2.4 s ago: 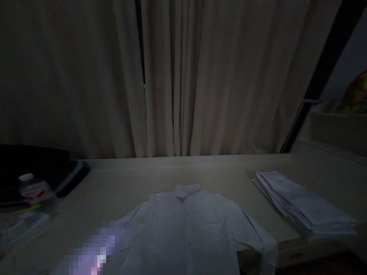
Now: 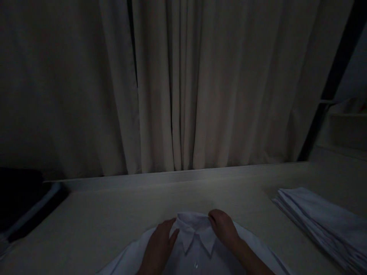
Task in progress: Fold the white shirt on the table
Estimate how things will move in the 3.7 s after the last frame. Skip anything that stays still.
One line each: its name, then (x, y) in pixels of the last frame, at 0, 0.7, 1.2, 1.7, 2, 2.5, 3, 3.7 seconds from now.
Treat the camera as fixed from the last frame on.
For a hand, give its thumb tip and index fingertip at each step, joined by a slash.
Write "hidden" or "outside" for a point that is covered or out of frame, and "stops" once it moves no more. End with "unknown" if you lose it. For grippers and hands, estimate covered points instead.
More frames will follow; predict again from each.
white long-sleeved shirt: (194, 254) (197, 246) stops
left hand: (176, 233)/(176, 223) (182, 199)/(180, 200) (184, 231)/(180, 220) (180, 214)/(178, 216) (178, 212)/(176, 211) (177, 213)/(175, 216) (176, 215)/(175, 217) (174, 211)/(176, 209)
right hand: (211, 217)/(209, 220) (210, 197)/(210, 195) (207, 225)/(207, 215) (206, 214)/(206, 213) (210, 211)/(208, 212) (214, 219)/(208, 215) (211, 218)/(210, 214) (206, 216)/(205, 209)

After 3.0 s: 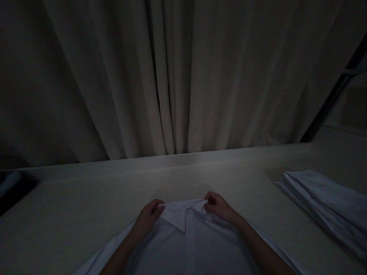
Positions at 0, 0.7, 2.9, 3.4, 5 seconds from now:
white long-sleeved shirt: (188, 244) (188, 245) outside outside outside
left hand: (165, 206)/(164, 207) (163, 201)/(166, 198) unknown
right hand: (207, 207)/(206, 203) (202, 205)/(201, 197) outside (346, 202)/(343, 200) unknown

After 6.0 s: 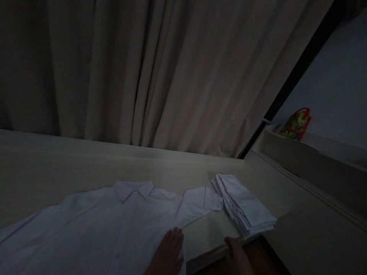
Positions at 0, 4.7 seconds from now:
white long-sleeved shirt: (118, 237) (135, 209)
left hand: (177, 258)/(186, 236) (149, 204)/(153, 202)
right hand: (226, 243)/(221, 232) (192, 229)/(191, 228)

